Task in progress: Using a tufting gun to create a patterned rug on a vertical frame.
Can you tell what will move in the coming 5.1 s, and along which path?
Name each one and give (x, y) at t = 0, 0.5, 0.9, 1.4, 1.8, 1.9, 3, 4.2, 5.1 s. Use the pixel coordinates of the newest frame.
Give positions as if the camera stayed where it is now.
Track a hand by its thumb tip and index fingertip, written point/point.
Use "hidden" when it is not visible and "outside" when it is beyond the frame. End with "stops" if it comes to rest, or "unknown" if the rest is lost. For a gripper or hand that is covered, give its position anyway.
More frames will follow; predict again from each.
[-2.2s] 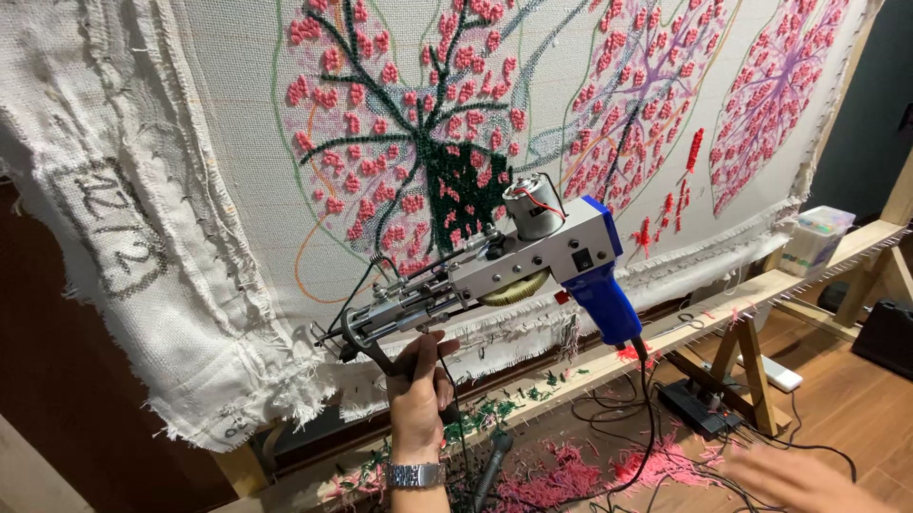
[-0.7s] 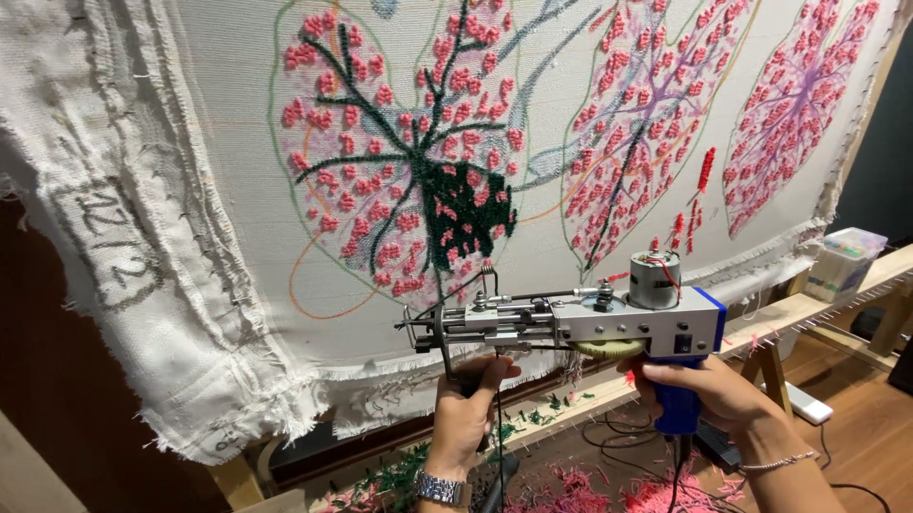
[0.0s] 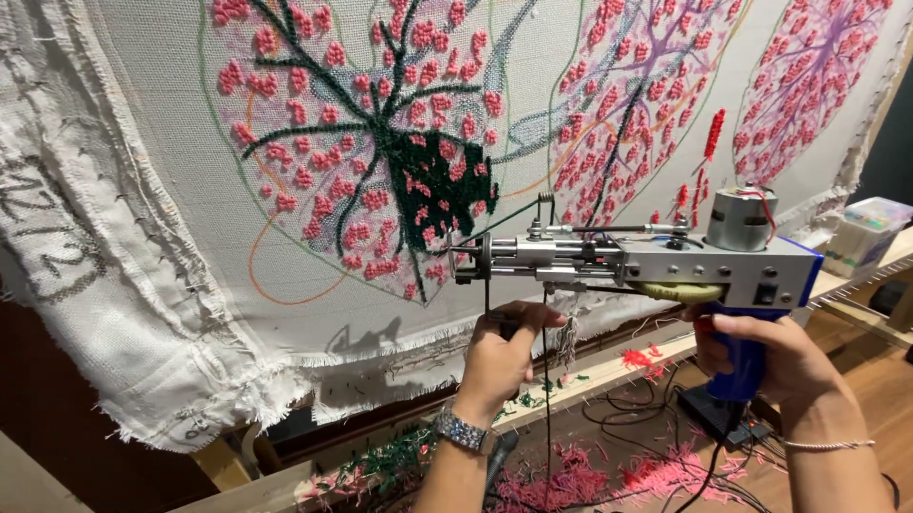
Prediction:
blue and silver tufting gun: (682, 268) (680, 265) (673, 267) (668, 268) (670, 272) (673, 273) (653, 285) (663, 275) (589, 285)
left hand: (537, 313)/(554, 318) (545, 319)/(553, 324) (539, 332)/(550, 333) (540, 338)/(547, 342) (543, 342)/(540, 342) (543, 345)/(541, 344) (517, 312)/(518, 345) (523, 318)/(523, 335) (471, 302)/(478, 320)
right hand: (723, 321)/(694, 317) (722, 316)/(697, 316) (717, 318)/(693, 319) (714, 320)/(691, 323) (718, 324)/(695, 326) (717, 327)/(694, 329) (710, 373)/(684, 348) (732, 360)/(697, 335) (627, 367)/(616, 349)

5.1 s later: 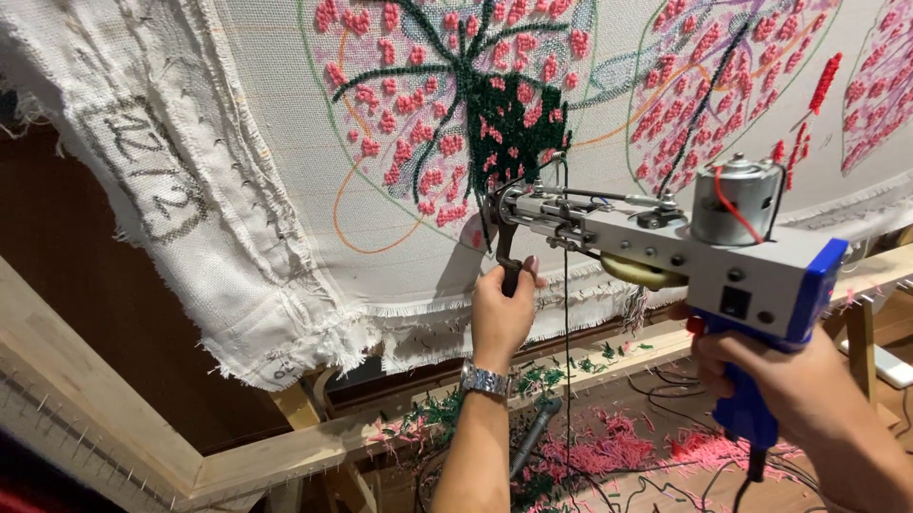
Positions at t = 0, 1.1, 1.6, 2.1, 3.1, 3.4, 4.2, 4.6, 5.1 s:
blue and silver tufting gun: (668, 251) (683, 255) (761, 235) (797, 218) (742, 236) (747, 239) (747, 236) (730, 239) (660, 258)
left hand: (534, 263)/(538, 283) (541, 253)/(548, 270) (616, 281)/(627, 283) (588, 265)/(581, 269) (551, 268)/(542, 275) (574, 283)/(572, 286) (581, 286)/(586, 296) (572, 278)/(581, 296) (534, 266)/(540, 290)
right hand: (707, 338)/(693, 319) (717, 347)/(697, 324) (834, 346)/(782, 316) (868, 335)/(803, 295) (822, 347)/(767, 311) (822, 353)/(771, 317) (828, 351)/(777, 313) (804, 346)/(765, 310) (703, 347)/(697, 324)

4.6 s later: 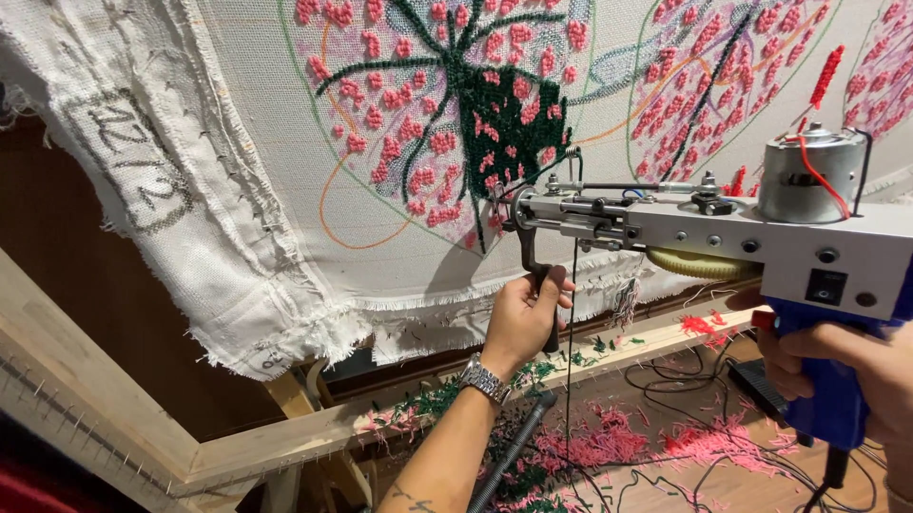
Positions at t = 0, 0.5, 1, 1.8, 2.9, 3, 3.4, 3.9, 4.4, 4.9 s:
blue and silver tufting gun: (719, 237) (649, 255) (637, 258) (701, 234) (738, 236) (730, 235) (713, 232) (654, 249) (646, 256) (665, 244)
left hand: (560, 274)/(571, 292) (525, 261)/(532, 285) (513, 250)/(522, 267) (561, 257)/(581, 240) (612, 295)/(619, 298) (611, 295)/(617, 300) (603, 287)/(610, 291) (579, 257)/(580, 260) (571, 251)/(570, 255) (579, 248)/(580, 246)
right hand: (791, 345)/(755, 309) (686, 345)/(682, 322) (662, 346)/(651, 332) (767, 340)/(735, 311) (809, 343)/(756, 307) (804, 340)/(753, 306) (784, 334)/(754, 303) (696, 342)/(690, 317) (677, 345)/(666, 331) (702, 338)/(692, 323)

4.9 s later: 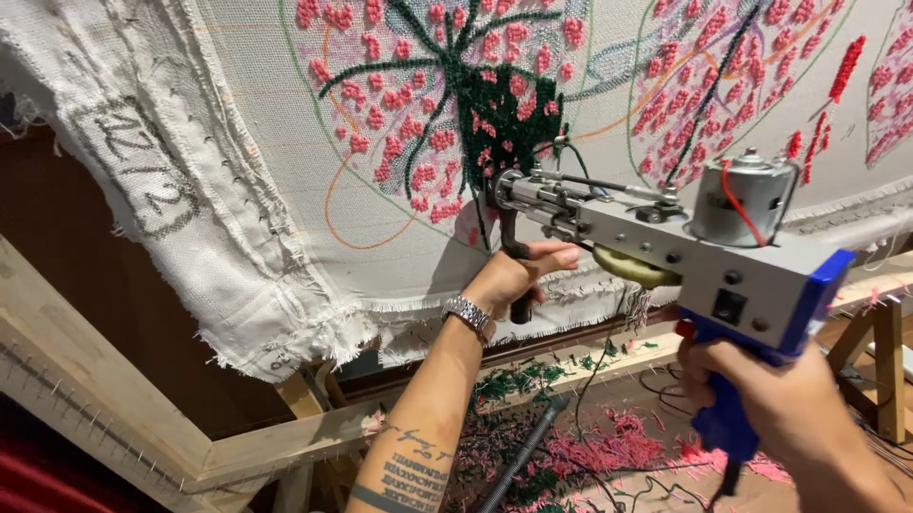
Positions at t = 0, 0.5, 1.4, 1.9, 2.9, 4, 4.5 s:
blue and silver tufting gun: (663, 248) (761, 224) (700, 241) (646, 258) (697, 245) (714, 248) (692, 246)
left hand: (576, 253)/(579, 251) (617, 269)/(632, 277) (601, 285)/(610, 289) (572, 260)/(573, 262) (594, 266)/(604, 255) (607, 290)/(619, 295) (602, 277)/(608, 285)
right hand: (701, 345)/(692, 329) (837, 349)/(784, 306) (774, 344)/(760, 318) (679, 353)/(670, 340) (764, 358)/(750, 322) (789, 355)/(759, 320) (756, 351)/(756, 335)

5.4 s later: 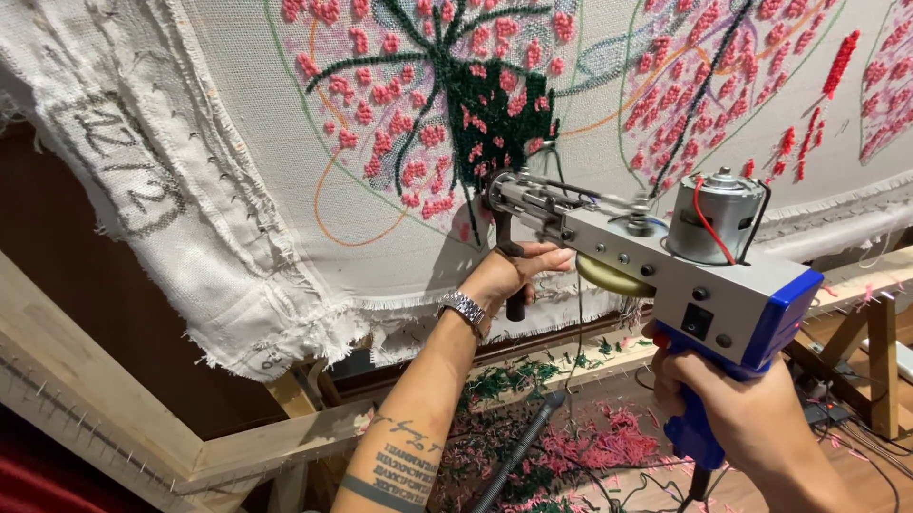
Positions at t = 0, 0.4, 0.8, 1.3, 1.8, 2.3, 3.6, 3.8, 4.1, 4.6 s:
blue and silver tufting gun: (645, 262) (653, 252) (732, 223) (822, 169) (810, 184) (753, 233) (700, 243) (672, 255) (650, 271) (652, 278)
left hand: (569, 255)/(569, 257) (573, 253)/(575, 250) (596, 268)/(618, 269) (548, 215)/(526, 211) (497, 207)/(493, 213) (572, 268)/(575, 266) (602, 275)/(607, 286) (585, 257)/(590, 267) (569, 260)/(567, 264) (563, 259)/(554, 255)
right hand: (668, 353)/(658, 342) (684, 349)/(666, 328) (817, 340)/(757, 298) (898, 318)/(825, 266) (900, 313)/(816, 281) (841, 350)/(783, 306) (770, 355)/(764, 322) (731, 362)/(722, 323) (686, 370)/(674, 354) (675, 380)/(671, 365)

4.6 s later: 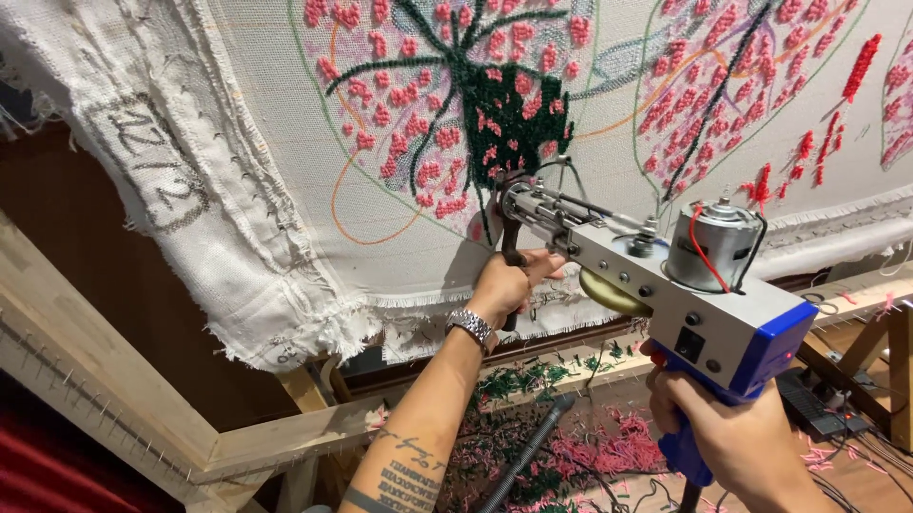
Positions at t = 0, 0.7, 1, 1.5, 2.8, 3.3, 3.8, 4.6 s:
blue and silver tufting gun: (645, 279) (665, 273) (739, 271) (798, 275) (763, 298) (723, 283) (772, 308) (761, 293)
left hand: (559, 260)/(551, 256) (560, 249)/(564, 247) (606, 276)/(608, 256) (642, 292)/(640, 294) (619, 286)/(625, 303) (609, 271)/(604, 295) (629, 289)/(627, 302) (623, 284)/(617, 302)
right hand: (662, 379)/(659, 364) (689, 372)/(683, 353) (800, 395)/(779, 362) (858, 410)/(795, 348) (827, 435)/(792, 384) (776, 418)/(758, 371) (828, 444)/(807, 386) (823, 427)/(795, 371)

